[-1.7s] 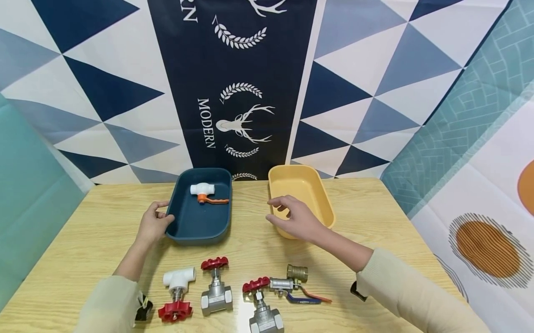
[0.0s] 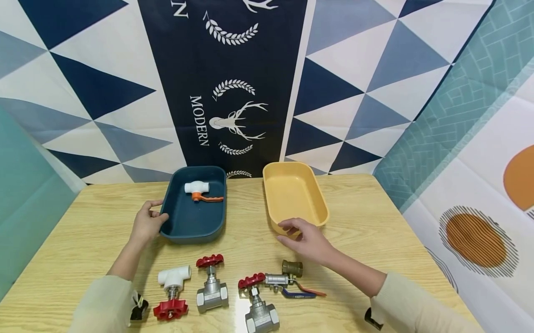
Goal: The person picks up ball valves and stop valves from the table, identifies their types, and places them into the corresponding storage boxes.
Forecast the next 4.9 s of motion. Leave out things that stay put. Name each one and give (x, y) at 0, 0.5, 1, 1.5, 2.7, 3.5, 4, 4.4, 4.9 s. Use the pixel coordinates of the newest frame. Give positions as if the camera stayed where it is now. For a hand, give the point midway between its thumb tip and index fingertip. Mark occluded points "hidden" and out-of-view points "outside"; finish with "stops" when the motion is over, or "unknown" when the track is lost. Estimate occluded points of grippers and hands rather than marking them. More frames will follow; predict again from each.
brass ball valve with red lever: (293, 272) (293, 272) (293, 272) (293, 272) (292, 267) (293, 264) (297, 259) (292, 254) (287, 249)
right hand: (287, 233) (294, 242) (303, 256) (303, 263) (295, 267) (298, 262) (301, 254) (296, 250) (291, 245)

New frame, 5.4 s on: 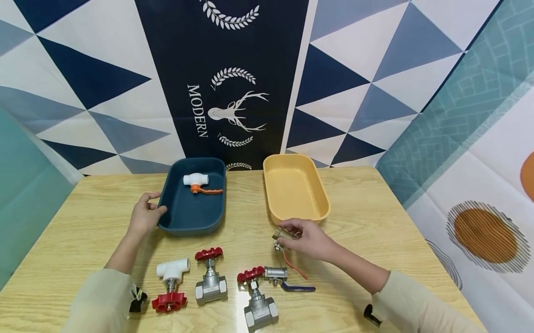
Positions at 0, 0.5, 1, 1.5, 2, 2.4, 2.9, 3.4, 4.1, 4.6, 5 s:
brass ball valve with red lever: (282, 239) (278, 235) (274, 229) (271, 225) (266, 220) (262, 217) (260, 214) (257, 214) (250, 209) (245, 206) (242, 203)
right hand: (286, 235) (282, 231) (280, 225) (278, 221) (273, 215) (270, 213) (267, 211) (264, 211) (257, 205) (252, 201) (250, 199)

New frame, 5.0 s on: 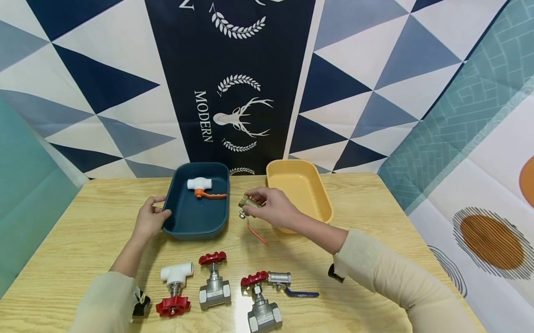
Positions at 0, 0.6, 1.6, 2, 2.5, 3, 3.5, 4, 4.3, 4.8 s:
brass ball valve with red lever: (246, 206) (240, 204) (234, 198) (231, 196) (227, 194) (223, 191) (220, 189) (216, 186) (215, 186) (210, 186)
right hand: (253, 203) (246, 200) (240, 194) (238, 190) (234, 189) (230, 187) (227, 185) (225, 181) (223, 182) (218, 181)

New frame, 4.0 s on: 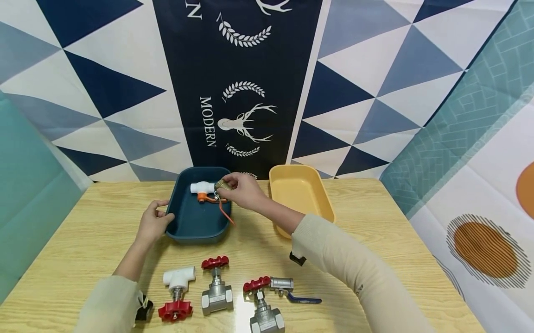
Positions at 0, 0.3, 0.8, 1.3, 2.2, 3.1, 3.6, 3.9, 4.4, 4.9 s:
brass ball valve with red lever: (220, 191) (219, 190) (214, 190) (210, 191) (204, 192) (195, 196) (194, 197) (193, 197) stops
right hand: (229, 186) (227, 186) (222, 185) (219, 185) (214, 187) (205, 193) (203, 194) stops

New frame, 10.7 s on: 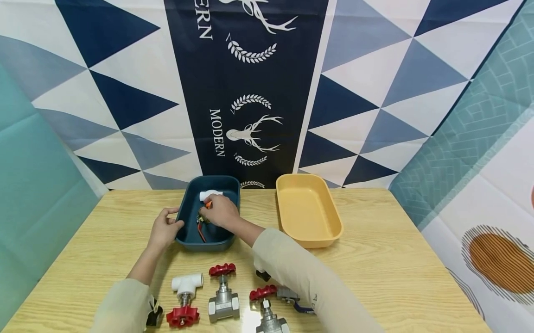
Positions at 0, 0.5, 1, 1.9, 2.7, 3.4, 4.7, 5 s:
right hand: (211, 205) (211, 204) (215, 205) (221, 209) (230, 215) (241, 222) (262, 232) (270, 235)

